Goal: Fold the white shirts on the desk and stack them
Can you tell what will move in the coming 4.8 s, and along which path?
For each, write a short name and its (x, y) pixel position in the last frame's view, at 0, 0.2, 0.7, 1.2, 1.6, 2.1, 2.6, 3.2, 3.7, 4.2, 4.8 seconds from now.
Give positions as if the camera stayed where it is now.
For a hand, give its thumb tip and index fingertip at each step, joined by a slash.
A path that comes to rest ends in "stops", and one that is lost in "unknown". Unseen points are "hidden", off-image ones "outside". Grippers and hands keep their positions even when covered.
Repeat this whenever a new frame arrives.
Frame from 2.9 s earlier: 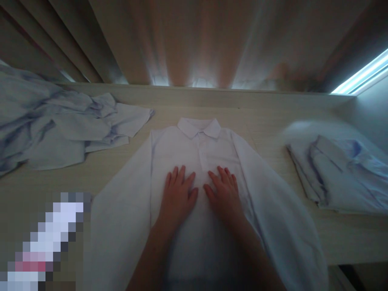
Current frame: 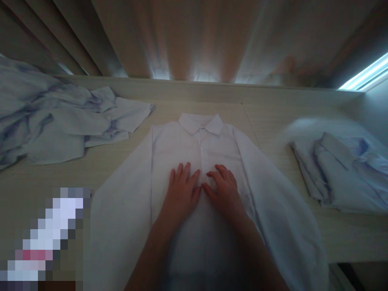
left hand: (198, 187)/(199, 171) (198, 186)/(199, 172) (199, 184)/(196, 170) (200, 183)/(195, 170) (192, 183)/(192, 169) (192, 184)/(191, 170) (193, 183)/(191, 171) (197, 185)/(194, 170) (201, 190)/(200, 175) (201, 189)/(203, 177) (202, 191)/(203, 182)
right hand: (206, 184)/(208, 175) (208, 184)/(208, 174) (211, 183)/(208, 175) (208, 183)/(208, 175) (202, 186)/(206, 173) (204, 185)/(206, 173) (211, 182)/(209, 172) (210, 182)/(209, 173) (218, 181)/(213, 171) (223, 176)/(224, 166) (214, 180)/(216, 169)

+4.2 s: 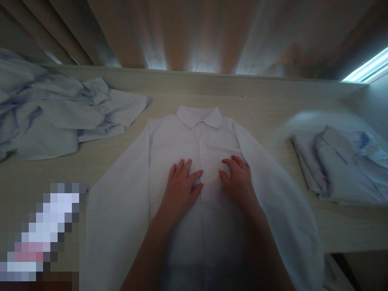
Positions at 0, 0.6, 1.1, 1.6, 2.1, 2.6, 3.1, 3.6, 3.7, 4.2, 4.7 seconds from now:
left hand: (200, 184)/(202, 172) (201, 186)/(202, 176) (196, 181)/(197, 173) (195, 180)/(195, 170) (188, 177)/(186, 167) (196, 180)/(191, 166) (194, 180)/(190, 166) (188, 179)/(185, 165) (189, 179)/(185, 165) (184, 176)/(181, 164) (189, 178)/(184, 162)
right hand: (223, 171)/(223, 161) (213, 175)/(215, 163) (215, 175)/(208, 171) (214, 178)/(207, 175) (214, 178)/(209, 171) (208, 180)/(204, 175) (210, 178)/(204, 177) (211, 178)/(203, 175) (211, 178)/(203, 175) (211, 179)/(207, 178) (206, 180)/(204, 173)

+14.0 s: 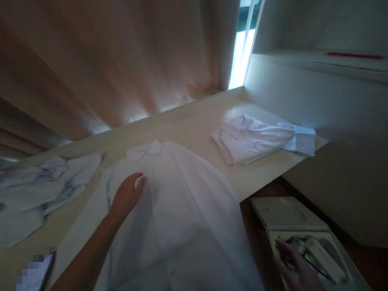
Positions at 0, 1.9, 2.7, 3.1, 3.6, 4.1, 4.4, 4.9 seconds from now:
white long-sleeved collared shirt: (156, 222) (156, 222) (156, 222) (156, 222) (152, 206) (151, 207) (154, 206) (156, 206)

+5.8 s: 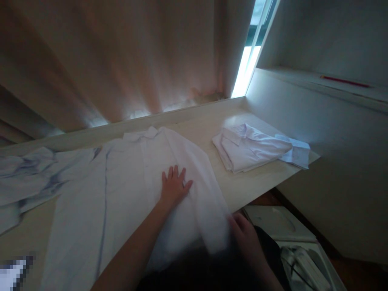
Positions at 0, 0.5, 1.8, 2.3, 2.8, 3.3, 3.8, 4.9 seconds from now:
white long-sleeved collared shirt: (149, 198) (149, 201) (149, 201) (149, 201) (149, 201) (143, 174) (140, 174) (144, 176)
left hand: (191, 181)/(184, 169) (195, 213)/(190, 192) outside (73, 184)/(79, 184) (100, 149)/(100, 155) (99, 147)/(98, 152) (97, 146)/(96, 147) (97, 147)/(99, 150)
right hand: (230, 217)/(228, 225) (231, 215)/(235, 204) (176, 241)/(174, 220) (162, 203)/(161, 189) (114, 163)/(113, 156) (111, 155)/(111, 150) (108, 154)/(108, 152) (106, 153)/(108, 152)

